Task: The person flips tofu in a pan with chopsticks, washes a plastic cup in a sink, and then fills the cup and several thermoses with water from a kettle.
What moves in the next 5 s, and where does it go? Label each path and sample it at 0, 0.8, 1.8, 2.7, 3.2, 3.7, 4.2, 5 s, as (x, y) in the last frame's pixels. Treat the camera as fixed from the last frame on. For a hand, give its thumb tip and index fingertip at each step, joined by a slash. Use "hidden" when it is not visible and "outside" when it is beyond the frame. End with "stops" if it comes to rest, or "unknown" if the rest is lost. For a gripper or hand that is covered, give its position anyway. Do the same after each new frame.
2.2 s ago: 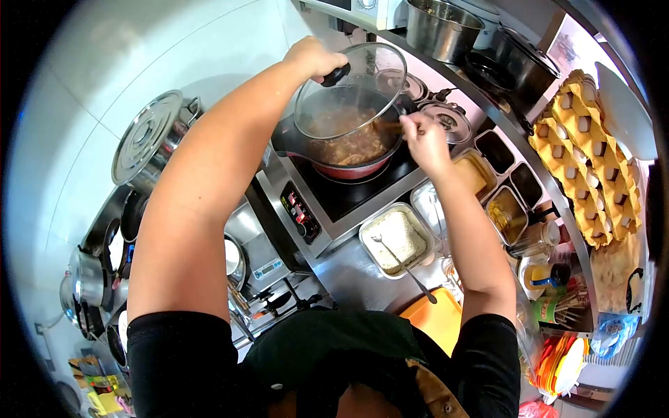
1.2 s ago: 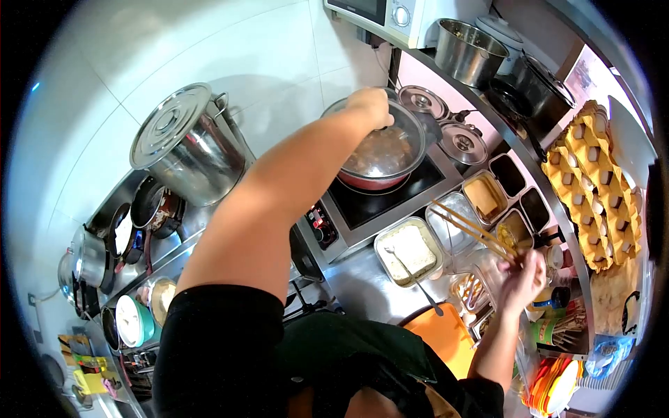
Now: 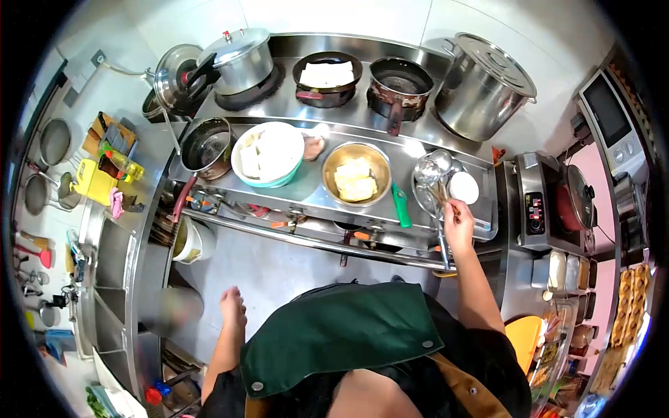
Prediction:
pair of wooden chopsticks: (442, 196) (329, 59) (303, 60) (318, 63) (335, 62) (331, 66) (352, 63) (334, 60)
tofu slice: hidden (282, 65) (297, 72) (305, 77) stops
tofu slice: hidden (316, 62) hidden hidden (338, 70) (335, 70) (335, 70) (327, 68)
left hand: (236, 289)/(236, 288) (201, 216)/(203, 208) (184, 204)/(185, 195) (193, 200)/(194, 192) (195, 200)/(197, 191) (199, 196)/(201, 189) (201, 200)/(204, 193) (175, 172)/(183, 181)
right hand: (448, 205)/(450, 203) (339, 50)/(340, 52) (306, 46)/(311, 51) (318, 56)/(321, 58) (338, 50)/(342, 54) (331, 58)/(335, 61) (356, 49)/(359, 54) (344, 49)/(344, 52)

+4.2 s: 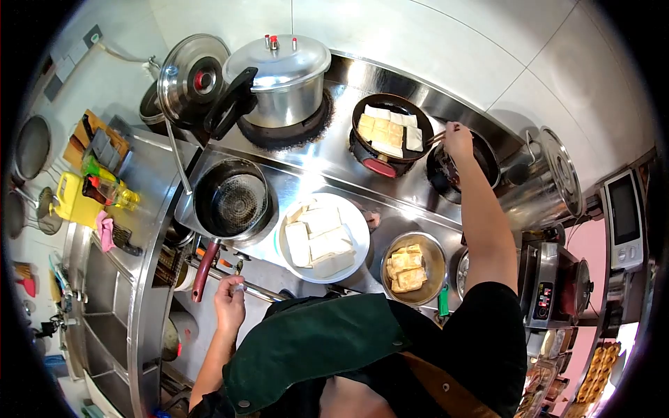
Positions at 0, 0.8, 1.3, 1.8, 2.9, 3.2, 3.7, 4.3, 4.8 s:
pair of wooden chopsticks: (437, 138) (418, 128) (422, 130) (418, 142) (430, 123) (424, 126) (424, 127) (428, 109) (413, 113)
left hand: (238, 292)/(241, 283) outside outside outside (317, 332)/(320, 318) (309, 307)/(312, 295) (305, 286)/(303, 276) (297, 276)/(298, 267) (296, 280)/(296, 270)
right hand: (448, 123)/(447, 128) (436, 119)/(431, 120) (434, 115)/(433, 116) (441, 125)/(435, 130) (435, 121)/(435, 121) (431, 120)/(431, 121) (432, 118)/(432, 119) (428, 105)/(428, 105) (420, 106)/(419, 107)

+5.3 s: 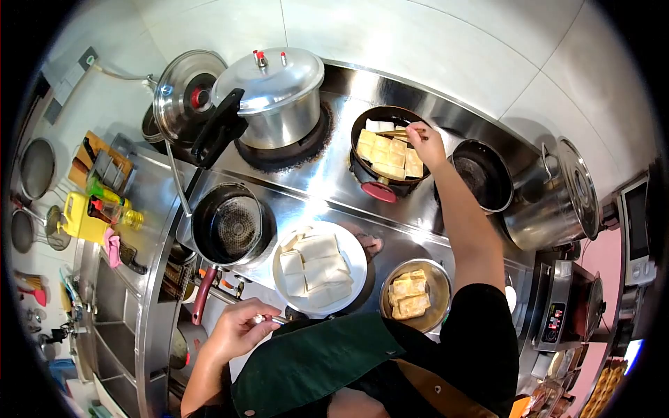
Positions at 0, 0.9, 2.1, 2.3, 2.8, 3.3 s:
left hand: (276, 324)/(277, 315) (277, 327)/(278, 318) outside outside outside unknown

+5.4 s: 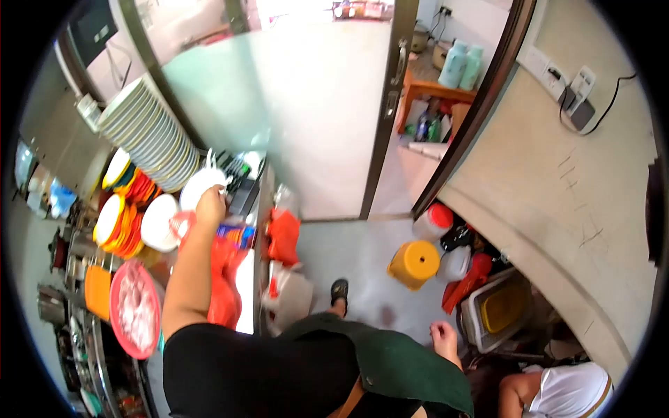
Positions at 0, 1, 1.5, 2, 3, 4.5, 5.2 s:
frosted glass sliding door: (308, 110) (265, 30) hidden hidden hidden (292, 51) (292, 51)
clear plastic cup with white lid: hidden (369, 9) (369, 9) (369, 9) (369, 9) (350, 24) (335, 48)
left hand: (223, 194)/(222, 189) (351, 176)/(344, 173) (336, 157)/(331, 158) (300, 84)/(297, 85) (308, 33)/(307, 32) (364, 26)/(365, 27) (391, 59)/(392, 61)
right hand: (432, 328)/(433, 327) (395, 83)/(379, 69) (375, 82)/(367, 78) (393, 72)/(391, 72) (367, 14)/(367, 15) (347, 23)/(346, 25) (331, 43)/(331, 46)

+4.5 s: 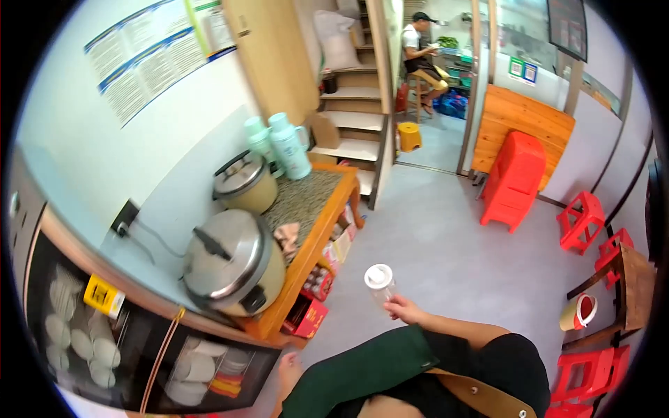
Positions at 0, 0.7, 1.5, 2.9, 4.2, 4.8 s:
white paper tissue: hidden hidden (410, 110) hidden (502, 77) (512, 106)
clear plastic cup with white lid: (382, 286) (455, 167) (443, 87) (491, 60) (499, 81) (504, 107)
left hand: (294, 358)/(294, 355) (357, 192)/(358, 190) (410, 111)/(408, 112) (447, 90)/(446, 90) (501, 80)/(502, 81) (507, 105)/(507, 106)
right hand: (384, 308)/(385, 309) (462, 170)/(461, 176) (443, 86)/(444, 88) (491, 57)/(490, 58) (503, 79)/(503, 81) (513, 111)/(514, 111)

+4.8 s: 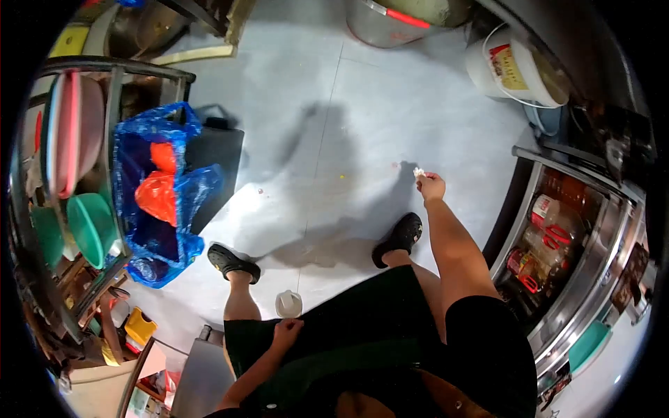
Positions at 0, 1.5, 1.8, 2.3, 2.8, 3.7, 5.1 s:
white paper tissue: (419, 173) hidden hidden (273, 200) (108, 280) hidden hidden
clear plastic cup with white lid: (289, 305) (268, 308) (266, 306) (262, 301) (232, 326) hidden hidden
left hand: (303, 323)/(299, 325) (277, 331)/(280, 329) unknown
right hand: (419, 176)/(422, 176) (261, 186)/(263, 187) (253, 191)/(257, 190) (290, 199)/(292, 195) (251, 345)/(247, 324) unknown

